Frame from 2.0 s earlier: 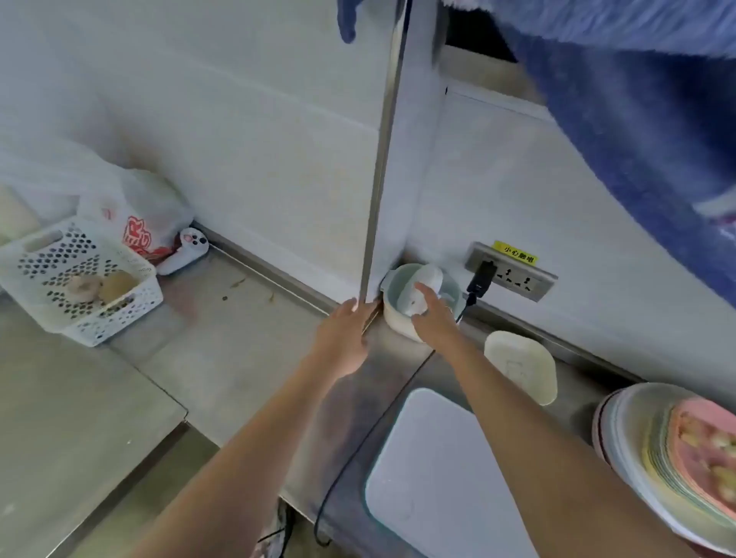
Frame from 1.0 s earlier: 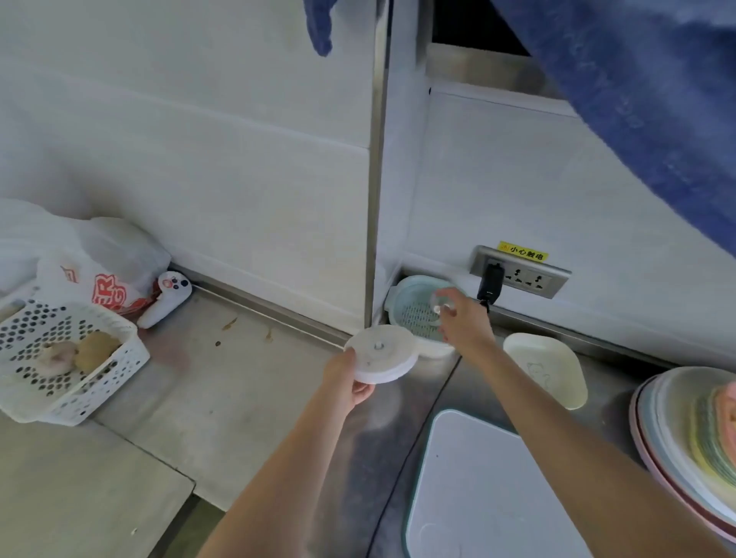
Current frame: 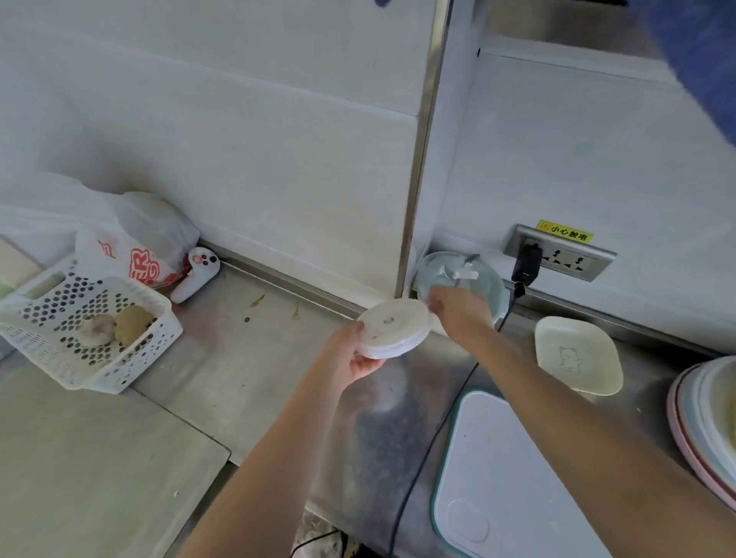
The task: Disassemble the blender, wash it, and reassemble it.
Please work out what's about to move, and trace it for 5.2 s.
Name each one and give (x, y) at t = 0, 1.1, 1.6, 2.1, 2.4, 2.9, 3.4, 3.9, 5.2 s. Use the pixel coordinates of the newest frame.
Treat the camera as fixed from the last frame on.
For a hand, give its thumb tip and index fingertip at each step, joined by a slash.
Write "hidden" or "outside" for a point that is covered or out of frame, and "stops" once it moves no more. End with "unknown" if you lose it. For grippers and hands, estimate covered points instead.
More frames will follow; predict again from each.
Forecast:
white round chopper lid: (393, 328) (507, 519) (517, 503) (540, 519) stops
clear plastic chopper bowl: (458, 283) (587, 508) (593, 516) (593, 505) (583, 467) (624, 469) outside hidden outside
chopper blade with white shaft: (462, 273) (583, 512) (581, 512) (701, 528) outside outside stops
left hand: (371, 328)/(373, 331) (478, 467)/(480, 469) (518, 472)/(518, 453) (544, 486)/(547, 481) (536, 461)/(548, 450) (573, 458)/(578, 435) outside outside outside
right hand: (444, 303)/(437, 309) outside/(562, 549) (579, 513)/(562, 489) (719, 540)/(716, 527) outside (697, 503)/(683, 487) outside unknown

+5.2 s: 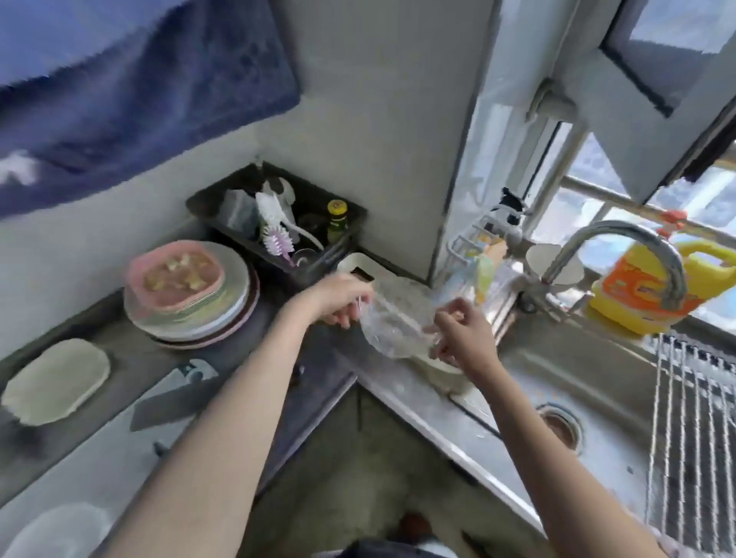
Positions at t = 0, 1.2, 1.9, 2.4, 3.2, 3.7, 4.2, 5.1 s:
clear plastic chopper bowl: (399, 319) (33, 471) (44, 477) (41, 480) (29, 467) (43, 467) (50, 465) (9, 495)
chopper blade with white shaft: (162, 450) (162, 450) (162, 462) (60, 462) outside (6, 490) (10, 486) outside
left hand: (367, 298)/(366, 306) (10, 510)/(16, 513) (3, 528)/(19, 505) (9, 524)/outside (12, 510)/outside (19, 509)/(3, 474) (21, 508)/(13, 472) outside
right hand: (439, 319)/(439, 319) outside/(24, 536) (163, 449)/(177, 446) (81, 446)/(81, 444) (14, 472)/outside (34, 470)/(24, 473) (34, 471)/(25, 472) outside/(69, 466)

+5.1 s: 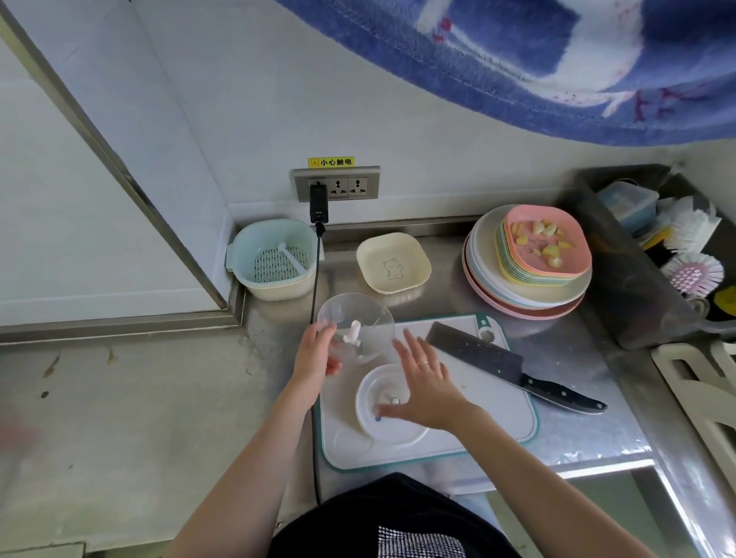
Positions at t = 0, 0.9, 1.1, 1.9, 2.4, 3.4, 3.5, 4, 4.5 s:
white round chopper lid: (392, 404) (432, 342) (428, 335) (415, 372) (380, 312) (371, 329) (372, 328) (389, 292) (370, 317)
clear plastic chopper bowl: (355, 329) (353, 330) (360, 337) (353, 332) (362, 340) (360, 354) (361, 354) (370, 312) (359, 339)
left hand: (332, 324)/(334, 324) (332, 329)/(336, 336) (337, 335)/(342, 342) (327, 333)/(335, 337) (343, 320)/(358, 325) (373, 307)/(396, 337) (372, 309)/(395, 346) (359, 273)/(382, 286) (370, 295)/(394, 328)
right hand: (372, 408)/(395, 339) (433, 326)/(455, 316) (432, 330)/(439, 317) (387, 409)/(396, 339) (360, 341)/(368, 276) (364, 373)/(339, 306) (366, 372)/(340, 306) (355, 276)/(386, 256) (362, 364)/(339, 295)

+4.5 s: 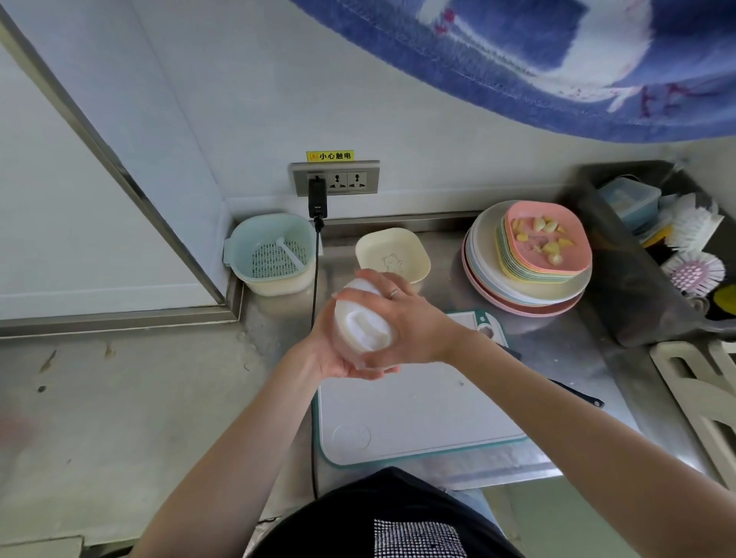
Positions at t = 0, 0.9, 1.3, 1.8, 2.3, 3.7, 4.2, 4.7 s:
white round chopper lid: (368, 319) (370, 305) (364, 331) (376, 315) (394, 296) (383, 307) (388, 280) (416, 265)
clear plastic chopper bowl: (358, 336) (357, 320) (357, 345) (360, 328) (373, 312) (372, 323) (371, 298) (385, 288)
left hand: (368, 292)/(393, 324) (351, 268)/(382, 298) (380, 358)/(382, 342) (371, 280)/(392, 310) (376, 273)/(402, 312) (383, 275)/(410, 313) (365, 255)/(407, 277) (378, 250)/(419, 287)
right hand: (360, 362)/(338, 292) (360, 339)/(339, 269) (372, 385)/(321, 316) (361, 351)/(350, 280) (376, 323)/(363, 253) (376, 347)/(339, 272) (361, 272)/(381, 234) (395, 256)/(383, 215)

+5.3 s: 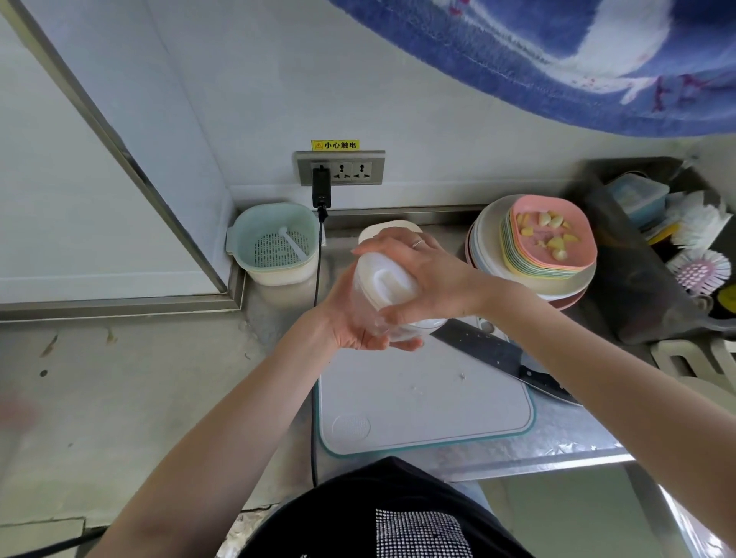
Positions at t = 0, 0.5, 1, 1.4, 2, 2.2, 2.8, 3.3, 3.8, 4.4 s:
white round chopper lid: (394, 290) (462, 230) (468, 263) (474, 259) (456, 256) (425, 261) (382, 287) (380, 279) (383, 316) (391, 281)
clear plastic chopper bowl: (382, 307) (395, 280) (387, 286) (381, 287) (382, 288) (383, 290) (372, 303) (372, 299) (378, 331) (378, 298)
chopper blade with white shaft: (390, 287) (390, 288) (384, 294) (377, 294) (377, 296) (378, 298) hidden hidden hidden hidden
left hand: (403, 256)/(438, 299) (370, 245)/(416, 274) (374, 244)/(426, 267) (359, 249)/(411, 277) (353, 246)/(409, 278) (360, 250)/(408, 284) (360, 247)/(413, 276) (369, 244)/(424, 270) (406, 298)/(435, 333) (364, 244)/(414, 282)
right hand: (378, 319)/(353, 248) (470, 193)/(435, 172) (483, 225)/(451, 210) (513, 217)/(456, 205) (467, 218)/(434, 199) (412, 248)/(389, 203) (366, 315)/(345, 247) (365, 309)/(344, 241) (385, 367)/(340, 299) (378, 327)/(356, 246)

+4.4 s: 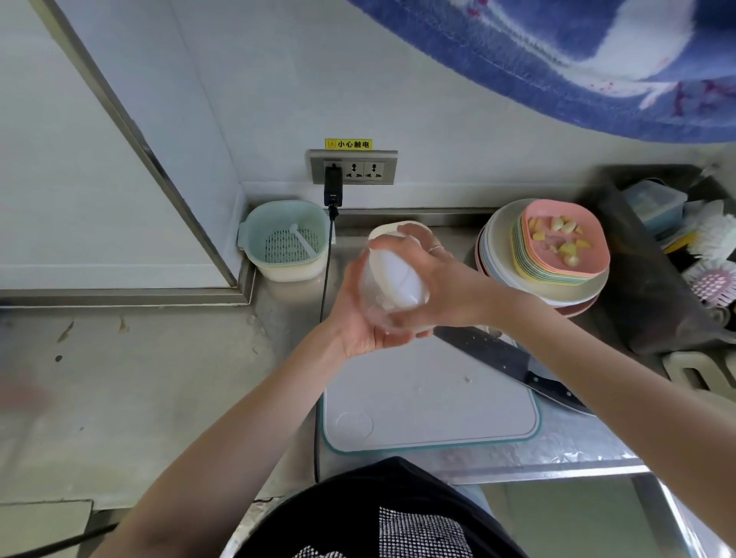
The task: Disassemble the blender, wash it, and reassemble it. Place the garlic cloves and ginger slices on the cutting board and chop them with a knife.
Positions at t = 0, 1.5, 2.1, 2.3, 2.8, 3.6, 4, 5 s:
white round chopper lid: (399, 280) (393, 305) (240, 338) stops
clear plastic chopper bowl: (385, 297) (388, 321) (249, 357) stops
pink square plate with garlic and ginger: (565, 237) (565, 237) (565, 237) (565, 237) (565, 237) (557, 238) (567, 233) (229, 444)
left hand: (374, 243)/(422, 282) (398, 283)/(401, 299) (211, 327)/(204, 330) (212, 327)/(204, 332) (387, 369)/(393, 336) (543, 254)/(531, 262) (554, 247)/(549, 253) (171, 435)/(178, 453)
right hand: (385, 325)/(366, 244) (385, 348)/(389, 251) (250, 330)/(268, 318) (250, 329)/(270, 321) (388, 381)/(389, 341) (598, 261)/(591, 277) (602, 251)/(594, 275) (269, 434)/(291, 462)

